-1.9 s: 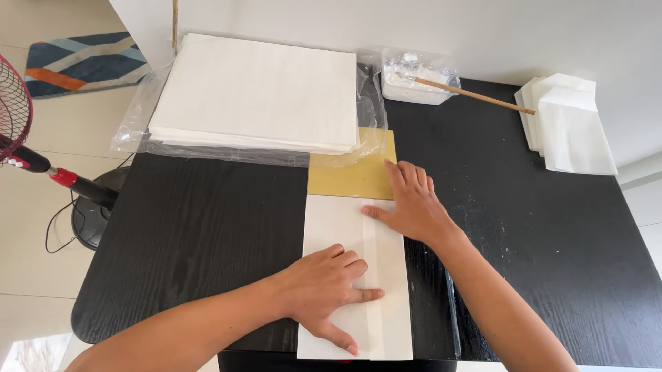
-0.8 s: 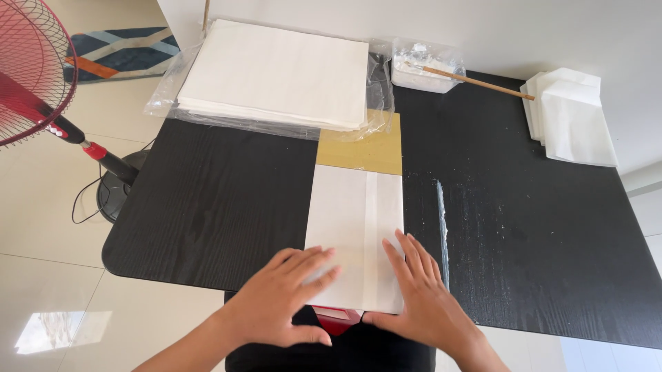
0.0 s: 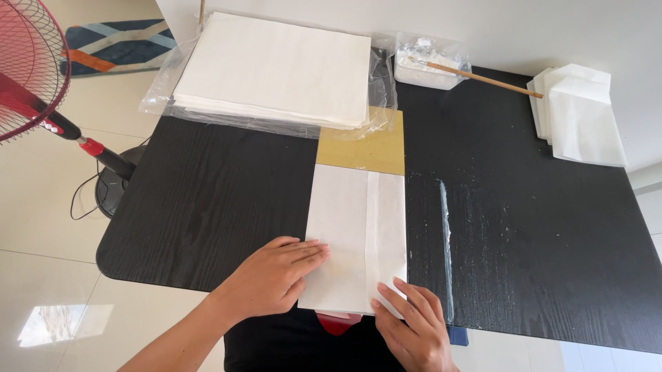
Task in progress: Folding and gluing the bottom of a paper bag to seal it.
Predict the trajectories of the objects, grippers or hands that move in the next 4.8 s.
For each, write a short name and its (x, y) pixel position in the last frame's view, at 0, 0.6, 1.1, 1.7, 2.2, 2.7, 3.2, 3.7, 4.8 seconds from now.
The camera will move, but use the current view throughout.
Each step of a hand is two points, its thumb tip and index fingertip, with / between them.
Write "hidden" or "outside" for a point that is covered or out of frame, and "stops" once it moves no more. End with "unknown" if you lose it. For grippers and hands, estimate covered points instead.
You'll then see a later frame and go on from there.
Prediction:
left hand: (302, 274)/(330, 252) (302, 270)/(331, 250) (325, 258)/(338, 243) (333, 237)/(333, 217) (344, 237)/(343, 215) (347, 241)/(351, 219) (347, 229)/(342, 218) (340, 233)/(358, 220) (348, 264)/(357, 224)
right hand: (375, 311)/(374, 305) (400, 308)/(390, 262) (382, 281)/(387, 252) (394, 256)/(388, 229) (365, 250)/(382, 213) (373, 230)/(369, 226) (386, 228)/(388, 210) (383, 263)/(377, 231) (370, 260)/(370, 223)

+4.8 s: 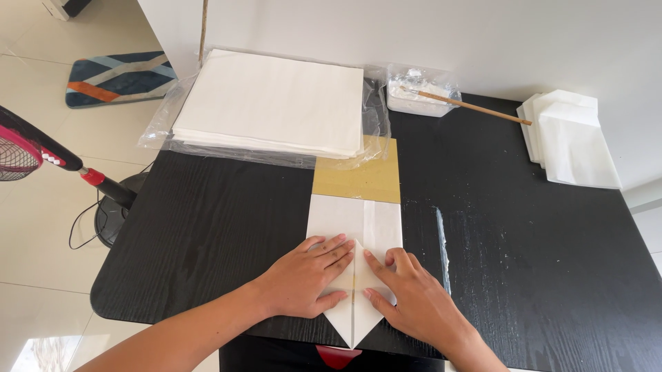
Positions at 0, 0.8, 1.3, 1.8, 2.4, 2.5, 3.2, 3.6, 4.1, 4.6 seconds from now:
left hand: (346, 296)/(354, 254) (350, 343)/(352, 237) (349, 355)/(359, 237) (345, 335)/(348, 237) (311, 293)/(318, 273) (310, 293)/(317, 274) (316, 297)/(321, 268) (328, 314)/(332, 256) (347, 343)/(345, 243) (353, 348)/(346, 241)
right hand: (368, 292)/(367, 253) (357, 346)/(361, 240) (356, 357)/(361, 240) (359, 338)/(369, 248) (392, 304)/(385, 274) (393, 303)/(386, 275) (395, 302)/(385, 276) (380, 315)/(375, 267) (354, 342)/(368, 255) (349, 350)/(367, 255)

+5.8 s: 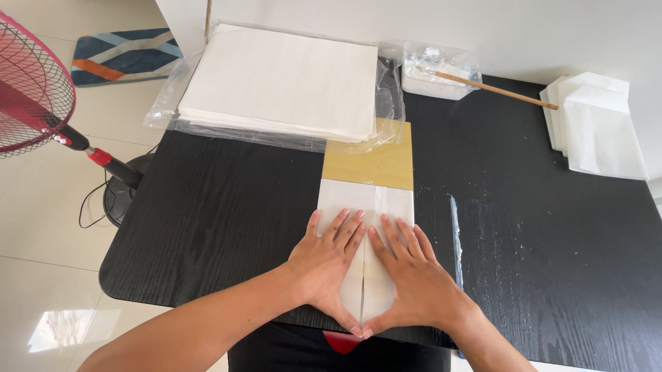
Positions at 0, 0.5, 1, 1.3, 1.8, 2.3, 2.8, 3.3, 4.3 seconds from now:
white paper bag: (365, 251) (364, 250) (365, 253) (365, 252) (365, 251) (363, 252) (364, 253) (361, 279) (362, 275)
left hand: (359, 339)/(365, 225) (355, 339)/(365, 223) (354, 332)/(361, 226) (363, 297)/(355, 223) (350, 248)/(346, 243) (346, 257)/(345, 266) (344, 337)/(365, 272) (341, 335)/(357, 305) (348, 332)/(343, 331)
right hand: (359, 341)/(370, 227) (358, 340)/(366, 229) (355, 344)/(365, 227) (360, 318)/(374, 228) (381, 258)/(380, 248) (380, 271)/(372, 268) (385, 306)/(365, 275) (374, 348)/(359, 328) (375, 335)/(372, 333)

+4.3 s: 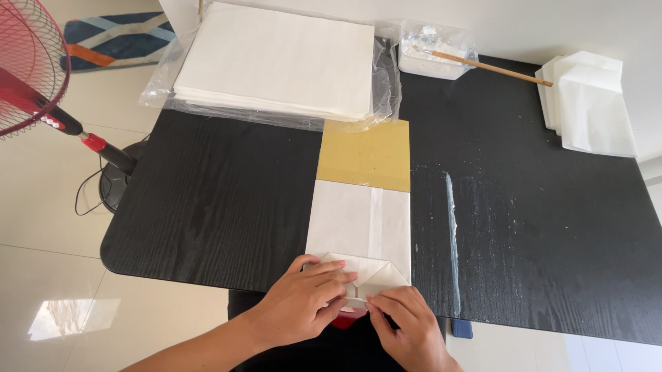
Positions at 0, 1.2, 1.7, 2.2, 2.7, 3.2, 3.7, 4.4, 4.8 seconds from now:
white paper bag: (359, 247) (360, 248) (362, 247) (363, 222) (365, 214) (374, 213) (374, 201) (374, 206) (374, 211)
long wooden glue brush: (484, 66) (484, 66) (484, 66) (484, 66) (484, 66) (499, 51) (503, 39) (545, 30) (560, 52)
left hand: (345, 301)/(340, 300) (335, 307)/(338, 294) (352, 286)/(335, 261) (363, 252)/(340, 206) (362, 246)/(350, 181) (375, 226)/(362, 198) (385, 215)/(378, 218) (372, 220)/(373, 213) (361, 218)/(371, 204)
right hand: (371, 303)/(369, 301) (380, 316)/(386, 312) (373, 298)/(388, 274) (364, 254)/(392, 229) (470, 99)/(488, 118) (512, 49)/(503, 51) (512, 38)/(504, 39) (595, 13)/(564, 32) (540, 50)/(528, 43)

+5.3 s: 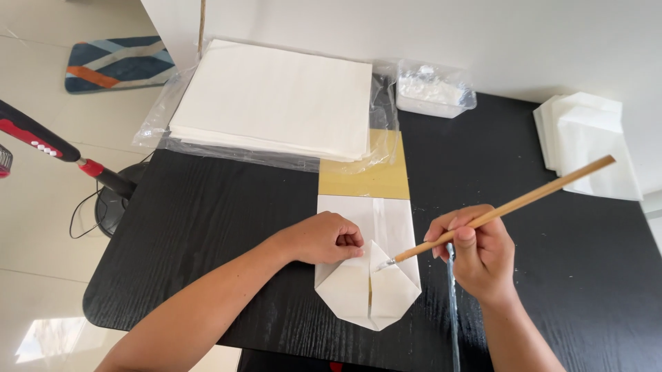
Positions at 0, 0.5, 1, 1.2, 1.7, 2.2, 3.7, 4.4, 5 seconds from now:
long wooden glue brush: (494, 214) (478, 224) (491, 232) (480, 231) (490, 233) (479, 224) (500, 216) (479, 223) (504, 218)
left hand: (359, 254)/(358, 254) (362, 251)/(361, 255) (354, 261)/(347, 262) stops
right hand: (465, 227)/(452, 230) (436, 239)/(434, 236) (443, 249)/(441, 242) (435, 248)/(433, 241) (441, 242)/(439, 234) (435, 244)/(433, 237) (464, 231)/(454, 229) (430, 236)/(428, 234) (454, 227)/(447, 227)

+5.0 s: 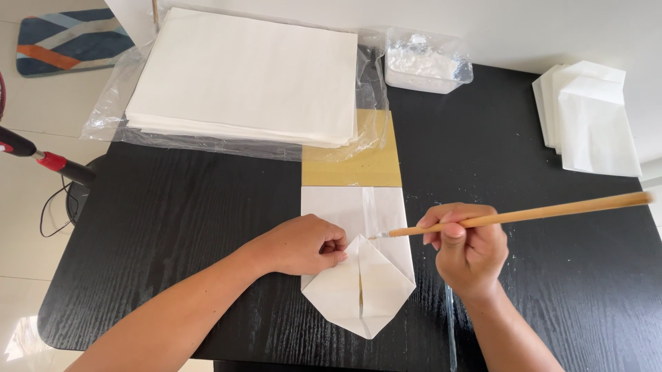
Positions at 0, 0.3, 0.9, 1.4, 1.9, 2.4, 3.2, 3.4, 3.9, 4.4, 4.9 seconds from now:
long wooden glue brush: (511, 217) (482, 216) (499, 218) (499, 209) (511, 194) (466, 210) (519, 209) (522, 211) (524, 211) (507, 217) (467, 226)
left hand: (340, 258)/(336, 261) (340, 258)/(336, 262) (340, 258)/(336, 262) (340, 258)/(336, 262) (340, 258)/(335, 262) (333, 230)/(330, 250) (352, 245)/(342, 250) (341, 247)/(338, 249) (315, 245)/(332, 248) (337, 240)/(330, 263) (314, 274)/(319, 276)
right hand: (453, 226)/(444, 223) (427, 230)/(425, 229) (446, 234)/(435, 231) (450, 224)/(441, 226) (482, 209)/(456, 213) (438, 221)/(424, 223) (494, 214)/(483, 217) (503, 212)/(491, 217) (507, 212)/(495, 215) (466, 229)/(454, 231) (432, 234)/(417, 242)

